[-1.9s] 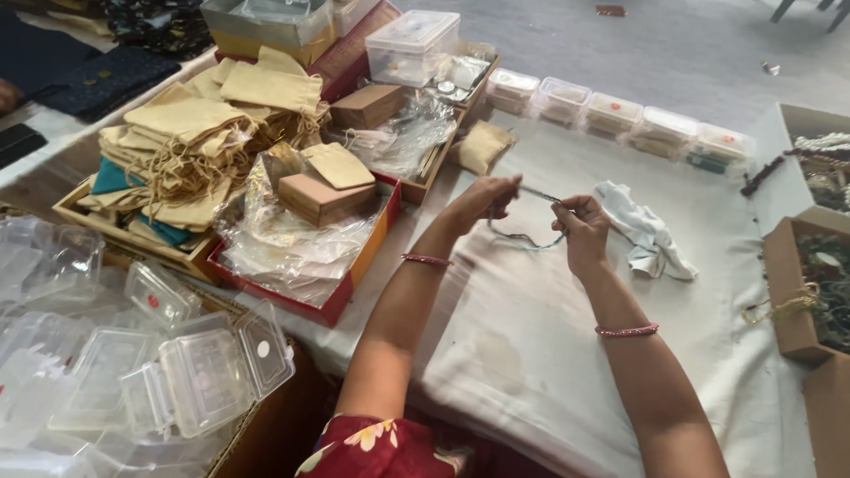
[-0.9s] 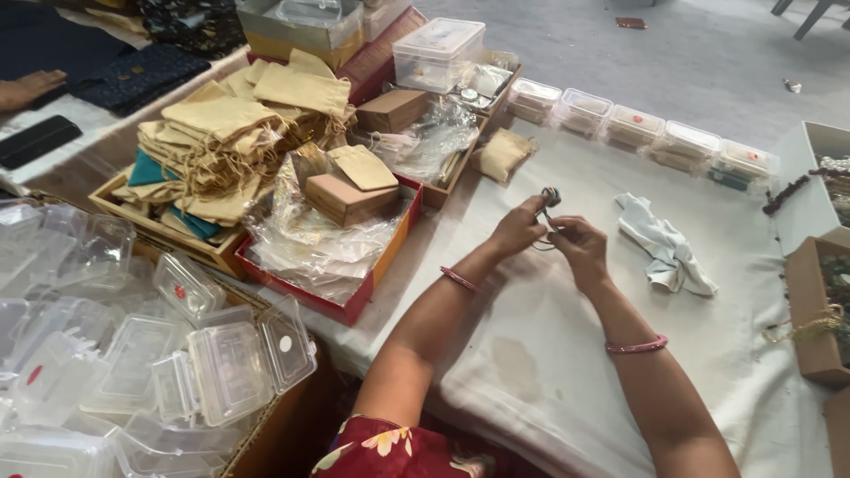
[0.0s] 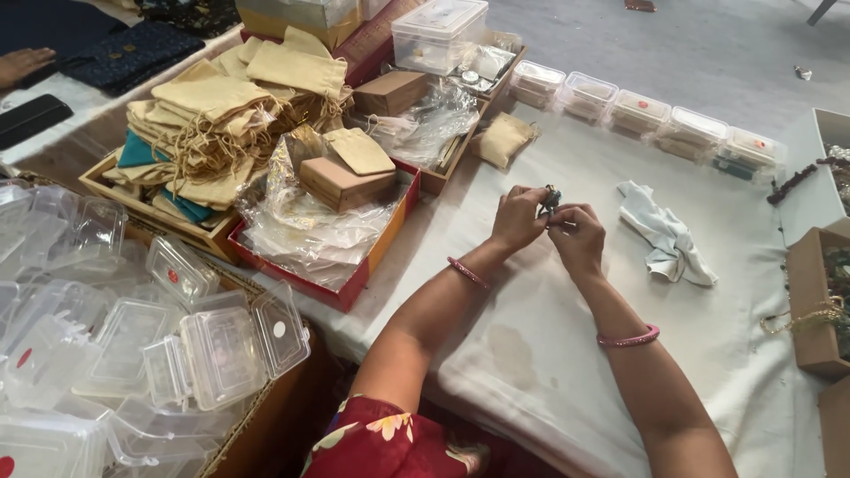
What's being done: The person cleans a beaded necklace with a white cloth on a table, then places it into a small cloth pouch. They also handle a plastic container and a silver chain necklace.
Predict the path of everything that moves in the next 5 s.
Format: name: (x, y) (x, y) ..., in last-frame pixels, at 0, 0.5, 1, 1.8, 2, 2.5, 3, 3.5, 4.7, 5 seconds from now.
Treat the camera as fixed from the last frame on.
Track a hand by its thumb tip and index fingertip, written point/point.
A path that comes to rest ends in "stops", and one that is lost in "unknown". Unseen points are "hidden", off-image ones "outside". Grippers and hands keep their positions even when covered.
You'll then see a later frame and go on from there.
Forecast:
dark teal beaded necklace: (550, 203) (547, 216) (547, 206) (575, 223) (573, 223) (564, 211) (559, 213) (557, 216) (566, 222) (569, 223)
left hand: (547, 212)/(553, 194) (546, 218)/(555, 212) (544, 210)/(547, 202) (566, 228)/(571, 211) (566, 234)/(567, 217) (569, 185)/(566, 166) (398, 117)/(395, 109) (400, 98)/(395, 93) (558, 212)/(560, 191) (556, 218)/(564, 199)
right hand: (550, 225)/(552, 220) (550, 227)/(554, 202) (553, 217)/(555, 202) (582, 209)/(569, 207) (579, 209)/(570, 206) (569, 207)/(567, 199) (562, 208)/(558, 201) (559, 210)/(555, 202) (568, 221)/(565, 206) (571, 216)/(566, 211)

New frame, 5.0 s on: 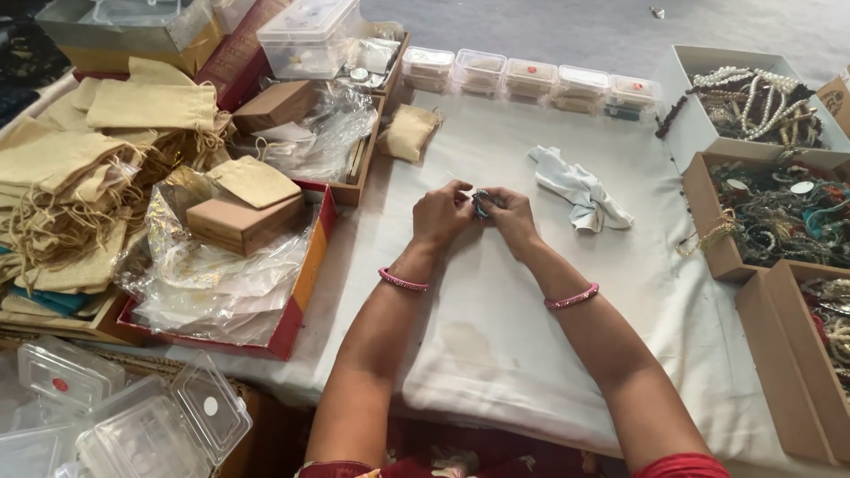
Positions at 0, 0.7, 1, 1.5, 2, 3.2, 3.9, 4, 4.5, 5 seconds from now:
small clear plastic bag: (465, 197) (454, 190) (463, 185) (475, 198) (470, 210) (479, 214) (479, 211) (480, 210) (469, 208) (486, 224)
left hand: (466, 203)/(469, 183) (470, 197)/(474, 185) (475, 203)/(481, 191) (472, 214)/(481, 172) (481, 221)/(479, 173) (490, 216)/(484, 191) (492, 227)/(486, 180) (496, 227)/(486, 187) (497, 219)/(480, 185) (490, 225)/(491, 184)
right hand: (480, 198)/(475, 193) (475, 204)/(476, 193) (477, 204)/(482, 200) (484, 199)/(482, 190) (476, 207)/(472, 196) (482, 210)/(485, 199) (498, 203)/(499, 194) (494, 201)/(495, 191) (483, 215)/(478, 205) (486, 209)/(490, 198)

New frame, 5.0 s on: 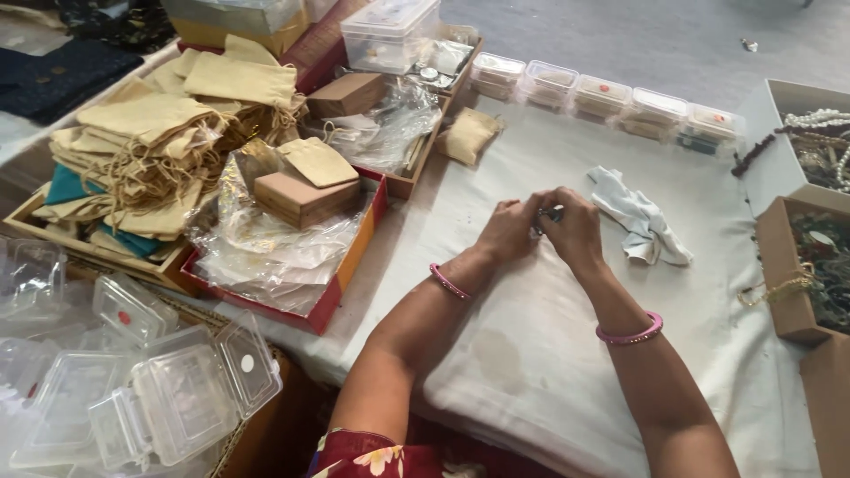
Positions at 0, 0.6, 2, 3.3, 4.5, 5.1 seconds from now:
dark teal beaded necklace: (546, 216) (521, 217) (546, 221) (518, 209) (559, 213) (535, 244)
small clear plastic bag: (537, 228) hidden (545, 217) (517, 211) (559, 212) (535, 235)
left hand: (540, 230)/(547, 189) (527, 216)/(537, 176) (535, 215)/(542, 196) (510, 196)/(518, 195) (517, 183)/(528, 178) (540, 218)/(537, 195)
right hand: (540, 213)/(546, 202) (526, 214)/(521, 202) (547, 203)/(556, 202) (526, 215)/(519, 209) (558, 199)/(567, 200) (596, 213)/(623, 184)

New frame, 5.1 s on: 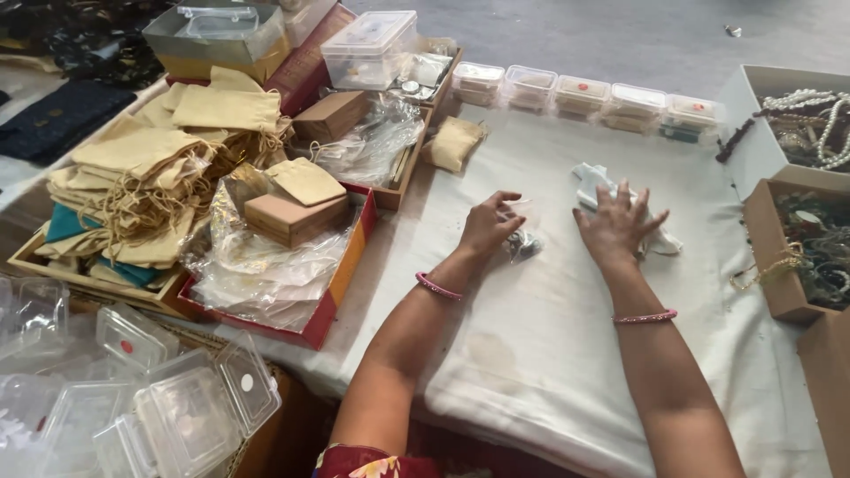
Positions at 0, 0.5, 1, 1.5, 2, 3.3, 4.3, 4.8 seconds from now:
dark teal beaded necklace: (523, 244) (513, 230) (503, 217) (503, 217) (503, 217) (508, 225) (496, 244) (500, 210)
small clear plastic bag: (522, 235) (509, 222) (496, 210) (496, 210) (496, 210) (508, 216) (495, 242) (500, 209)
white cleaning cloth: (624, 212) (513, 223) (588, 196) (601, 196) stops
beige drawstring pouch: (139, 150) (139, 150) (138, 155) (137, 160) (143, 121) (473, 178) (481, 179) (486, 186)
left hand: (525, 218)/(519, 196) (492, 202)/(488, 193) (462, 163)/(445, 131) (154, 156)/(140, 135) (138, 118)/(121, 125) (498, 223)/(498, 196) (482, 207)/(482, 204) (494, 212)/(498, 192)
right hand: (578, 209)/(601, 178) (516, 238)/(500, 224) (548, 212)/(545, 204) (536, 220)/(534, 216) (524, 216)/(522, 210) (524, 221)/(530, 203) (498, 238)/(512, 227) (507, 213)/(512, 202)

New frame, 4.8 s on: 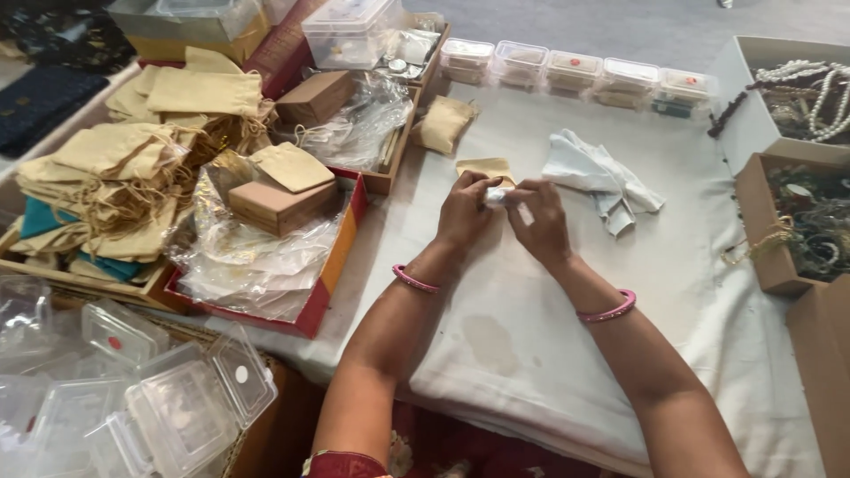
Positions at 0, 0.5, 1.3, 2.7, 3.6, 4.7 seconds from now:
beige drawstring pouch: (483, 174) (487, 174) (494, 184) (501, 199) (490, 207) (494, 208)
left hand: (492, 200)/(496, 179) (500, 208)/(507, 184) (493, 205)/(503, 195) (493, 196)/(492, 185) (456, 227)/(469, 215) (465, 213)/(471, 204)
right hand: (506, 201)/(511, 190) (506, 212)/(506, 203) (495, 230)/(495, 212) (511, 199)/(515, 193) (520, 231)/(520, 217) (500, 228)/(495, 215)

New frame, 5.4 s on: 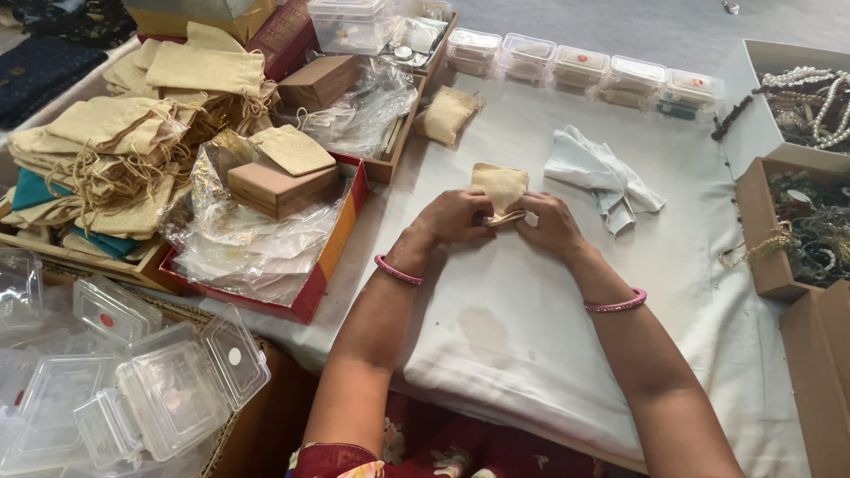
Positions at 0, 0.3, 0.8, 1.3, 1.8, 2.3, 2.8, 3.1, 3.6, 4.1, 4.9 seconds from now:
beige drawstring pouch: (499, 191) (502, 210) (499, 210) (503, 212) (496, 227) (483, 187) (499, 181) (503, 186) (571, 173) (592, 195) (562, 211)
clear plastic container with red sticker: hidden hidden hidden hidden hidden hidden hidden outside (484, 178) (530, 200) (518, 198)
left hand: (491, 233)/(485, 217) (490, 201)/(499, 187) (479, 198)/(480, 194) (506, 211)/(493, 200) (506, 206)/(505, 172) (318, 146)/(321, 131) (61, 388)/outside outside (487, 167)/(481, 163) (513, 223)/(514, 181) (513, 221)/(492, 180)
right hand: (516, 221)/(510, 210) (526, 214)/(520, 207) (517, 207)/(518, 183) (517, 212)/(518, 196) (503, 221)/(498, 184) (492, 179)/(488, 169) (511, 179)/(511, 170) (514, 184)/(510, 172) (581, 177)/(585, 168) (606, 193)/(605, 180) (576, 206)/(571, 199)

